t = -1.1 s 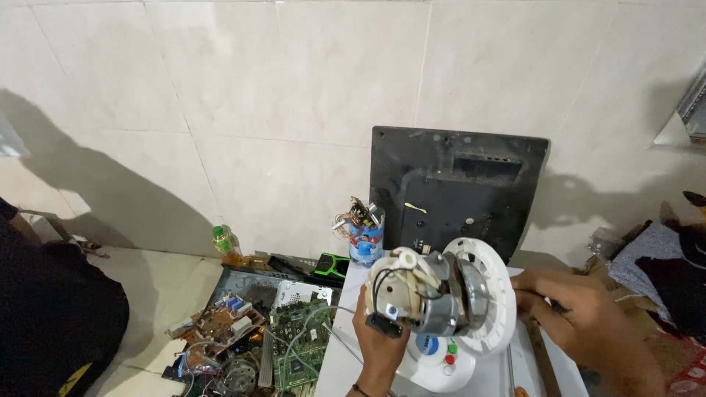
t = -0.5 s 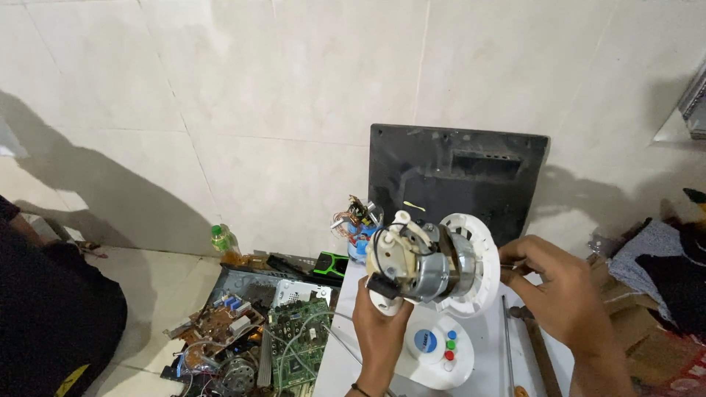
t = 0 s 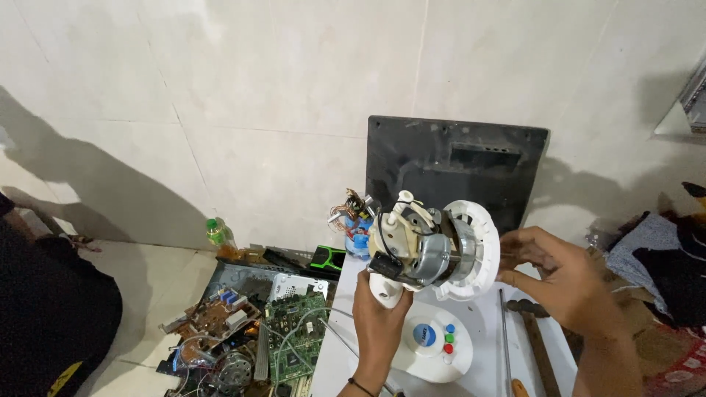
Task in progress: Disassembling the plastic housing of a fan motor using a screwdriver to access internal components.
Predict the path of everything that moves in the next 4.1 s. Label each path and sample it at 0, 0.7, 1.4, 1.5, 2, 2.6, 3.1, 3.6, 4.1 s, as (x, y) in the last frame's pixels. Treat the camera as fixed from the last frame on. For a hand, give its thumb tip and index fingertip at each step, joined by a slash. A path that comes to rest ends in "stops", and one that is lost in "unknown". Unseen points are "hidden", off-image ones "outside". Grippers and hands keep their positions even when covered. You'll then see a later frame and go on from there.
white table fan with exposed motor: (427, 265) (440, 254) (443, 254) (451, 254) (453, 256) stops
left hand: (410, 293)/(387, 274) (415, 302)/(388, 264) (385, 239)/(393, 200) (400, 209)/(429, 182) (415, 185)/(445, 204) (435, 201)/(447, 204) (438, 189)/(459, 207) (438, 189)/(456, 182) (441, 187)/(460, 202)
right hand: (507, 274)/(503, 247) (523, 255)/(512, 231) (523, 255)/(507, 238) (525, 257)/(509, 237) (521, 256)/(511, 237) (523, 258)/(509, 240) (520, 243)/(504, 253) (522, 245)/(505, 250) (525, 246)/(504, 251)

